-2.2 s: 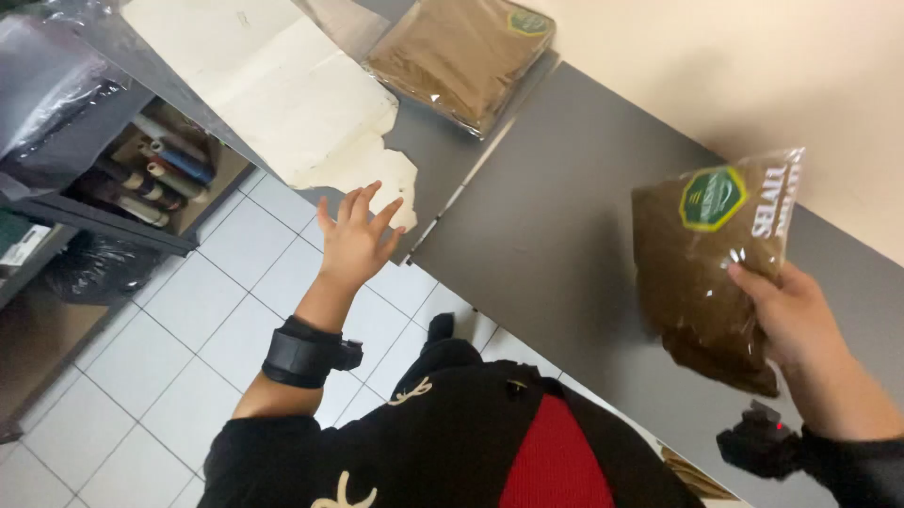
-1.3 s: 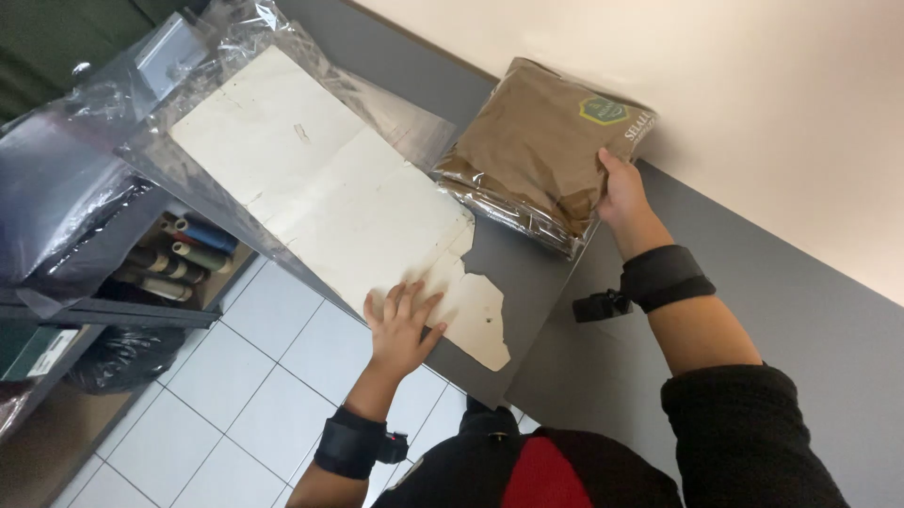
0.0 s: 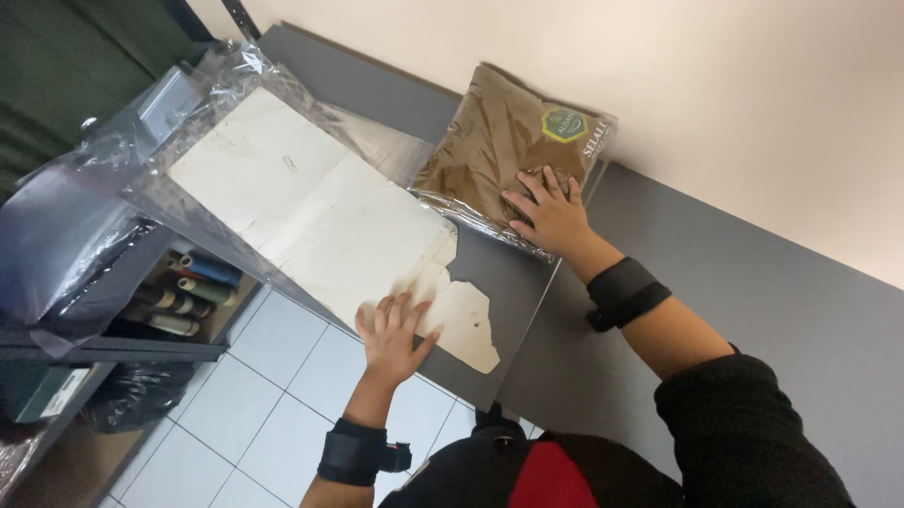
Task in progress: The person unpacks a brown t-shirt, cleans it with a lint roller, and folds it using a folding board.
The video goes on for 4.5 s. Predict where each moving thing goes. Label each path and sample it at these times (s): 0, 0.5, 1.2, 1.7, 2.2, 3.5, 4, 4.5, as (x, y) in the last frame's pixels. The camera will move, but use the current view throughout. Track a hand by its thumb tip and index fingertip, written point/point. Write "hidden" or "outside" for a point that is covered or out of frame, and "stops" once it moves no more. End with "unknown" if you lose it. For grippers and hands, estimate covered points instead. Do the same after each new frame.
folded brown shirt in clear plastic bag: (511, 152) (458, 206) (479, 426) stops
left hand: (436, 335)/(425, 303) (446, 341)/(433, 308) (472, 368)/(472, 347) (519, 413)/(523, 388) (526, 430)/(528, 395) outside/(552, 485) outside outside
right hand: (513, 227)/(507, 196) (559, 154)/(569, 136) (659, 247)/(675, 222) (738, 505)/(741, 459) unknown

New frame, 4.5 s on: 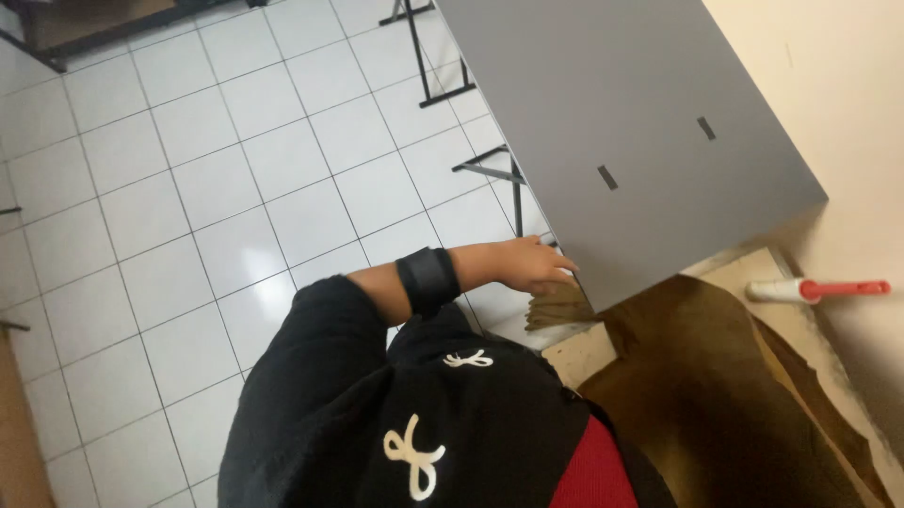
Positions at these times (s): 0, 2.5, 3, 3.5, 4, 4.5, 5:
brown long-sleeved t-shirt: hidden (658, 65) (608, 103) (644, 141) (636, 156) (642, 119) (634, 118)
lint roller with red handle: (808, 291) (808, 291) (808, 291) (808, 291) (808, 291) (808, 291) outside
left hand: (546, 294)/(575, 285) outside (496, 71)/(532, 47) (519, 74)/(542, 70) (516, 73)/(546, 49) (508, 61)/(540, 44) (492, 54)/(525, 40)

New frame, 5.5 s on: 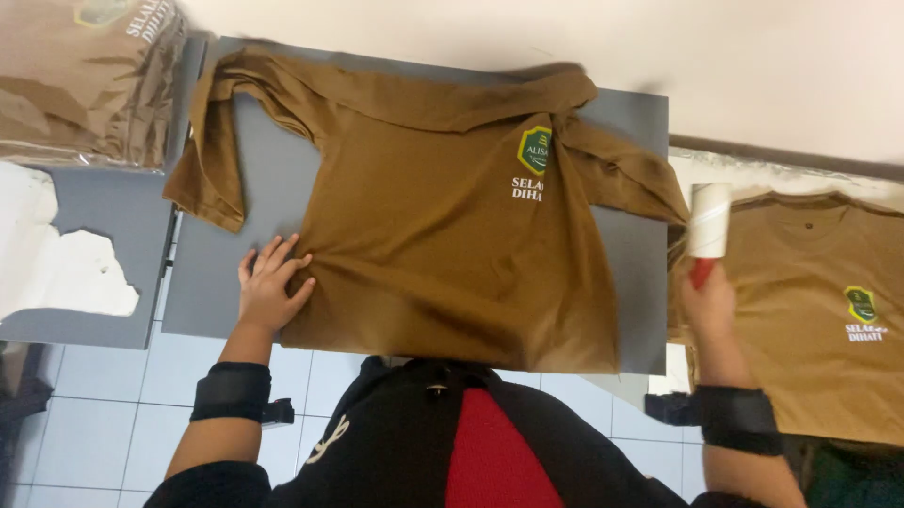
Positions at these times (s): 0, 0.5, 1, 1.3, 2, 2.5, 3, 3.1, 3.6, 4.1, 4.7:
brown long-sleeved t-shirt: (445, 219) (441, 217) (451, 221) (476, 215) (474, 223) (470, 230) (474, 225) (474, 227) (479, 234) stops
lint roller with red handle: (706, 243) (581, 269) (544, 274) (429, 359) (520, 386) (555, 414) (428, 370) (488, 368) (492, 381) (481, 361) (445, 406)
left hand: (312, 282)/(310, 259) (324, 277)/(314, 235) (334, 260)/(341, 227) (333, 310)/(339, 273) (336, 329)/(336, 281) (329, 325)/(329, 279) (319, 304)/(327, 272) (320, 304)/(327, 272) (326, 318)/(332, 291) (327, 315)/(330, 279) (332, 307)/(332, 296)
right hand: (684, 272)/(701, 270) (583, 284)/(597, 270) (574, 275)/(589, 260) (483, 350)/(502, 336) (548, 363)/(559, 357) (581, 369)/(603, 372) (475, 348)/(495, 344) (525, 342)/(549, 340) (532, 354)/(556, 358) (517, 333)/(539, 336) (492, 377)/(513, 362)

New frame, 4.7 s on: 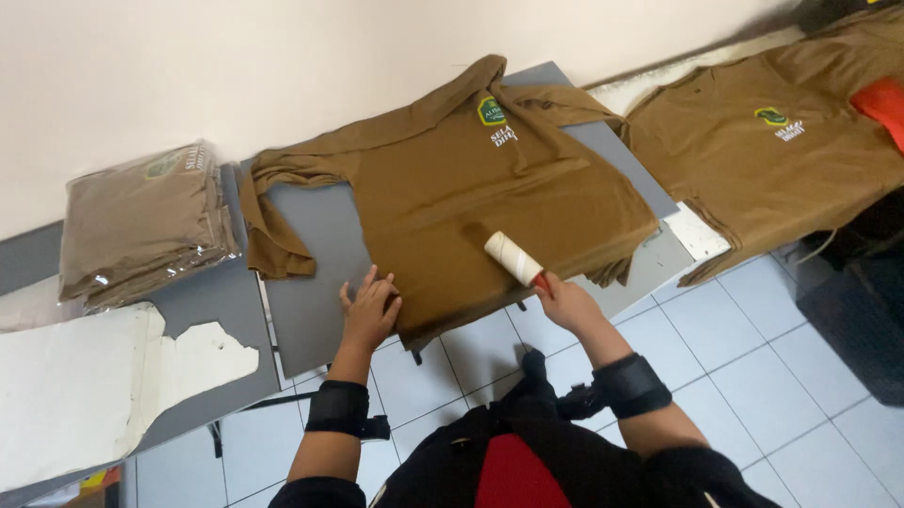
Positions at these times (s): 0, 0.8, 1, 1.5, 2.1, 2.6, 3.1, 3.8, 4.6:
lint roller with red handle: (524, 268) (495, 273) (494, 262) (612, 215) (549, 224) (545, 214) (544, 225) (460, 282) (495, 247)
left hand: (399, 299)/(395, 292) (402, 300)/(390, 269) (400, 300)/(390, 272) (411, 323)/(399, 283) (410, 303)/(388, 263) (412, 315)/(404, 283) (405, 296)/(387, 266) (412, 325)/(382, 264) (412, 325)/(381, 266)
right hand: (544, 286)/(552, 272) (515, 290)/(525, 279) (510, 281)/(520, 272) (610, 236)/(625, 238) (550, 246)/(568, 245) (552, 238)/(571, 235) (549, 246)/(565, 245) (481, 297)/(492, 285) (516, 263)/(529, 257)

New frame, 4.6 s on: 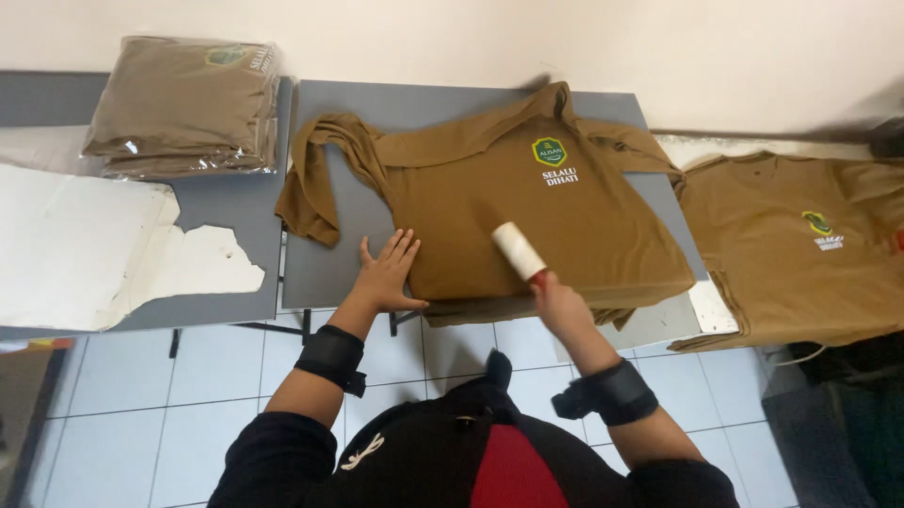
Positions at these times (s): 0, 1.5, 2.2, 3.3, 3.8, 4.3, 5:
brown long-sleeved t-shirt: (516, 205) (506, 220) (515, 210) (507, 222) (514, 224) (515, 223) (525, 234)
lint roller with red handle: (525, 261) (639, 218) (632, 242) (592, 243) (579, 213) (546, 243) (608, 220)
left hand: (424, 307)/(414, 241) (419, 314)/(412, 245) (426, 306)/(423, 243) (412, 284)/(403, 246) (410, 284)/(403, 245) (409, 293)/(401, 246) (413, 297)/(420, 274)
right hand: (541, 284)/(555, 282) (646, 240)/(659, 242) (629, 265)/(646, 269) (590, 265)/(609, 268) (584, 234)/(598, 237) (563, 261)/(574, 257) (606, 242)/(623, 245)

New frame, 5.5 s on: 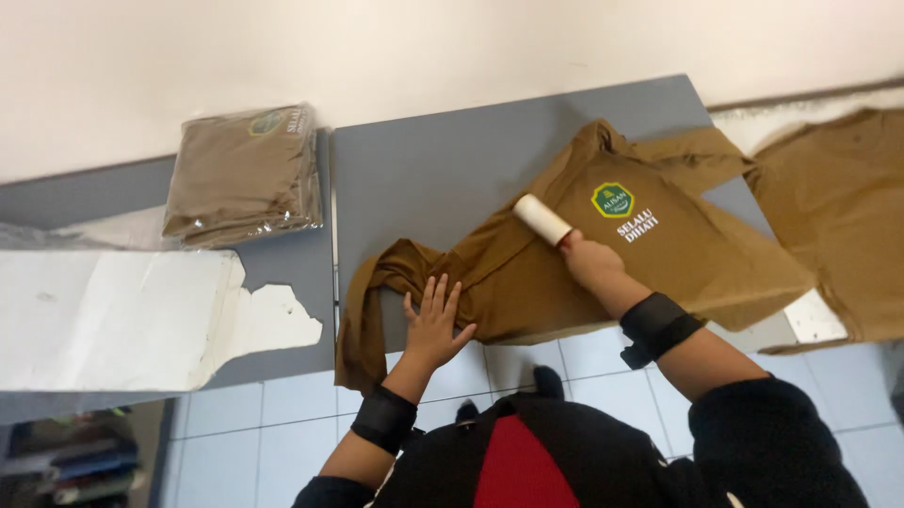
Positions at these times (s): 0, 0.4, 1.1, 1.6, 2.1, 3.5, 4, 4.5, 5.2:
brown long-sleeved t-shirt: (579, 261) (578, 258) (582, 259) (581, 259) (581, 259) (637, 253) (665, 246) (700, 238) (601, 237)
lint roller with red handle: (552, 227) (655, 207) (770, 198) (779, 150) (765, 154) (811, 157) stops
left hand: (473, 326)/(455, 283) (471, 330)/(454, 286) (460, 325)/(454, 279) (459, 327)/(454, 280) (459, 330)/(454, 283) (451, 197)/(459, 186) unknown
right hand: (568, 245)/(579, 243) (654, 228)/(673, 230) (763, 223)/(785, 224) (786, 163)/(792, 153) (782, 142)/(790, 130) (883, 197)/(866, 187) unknown

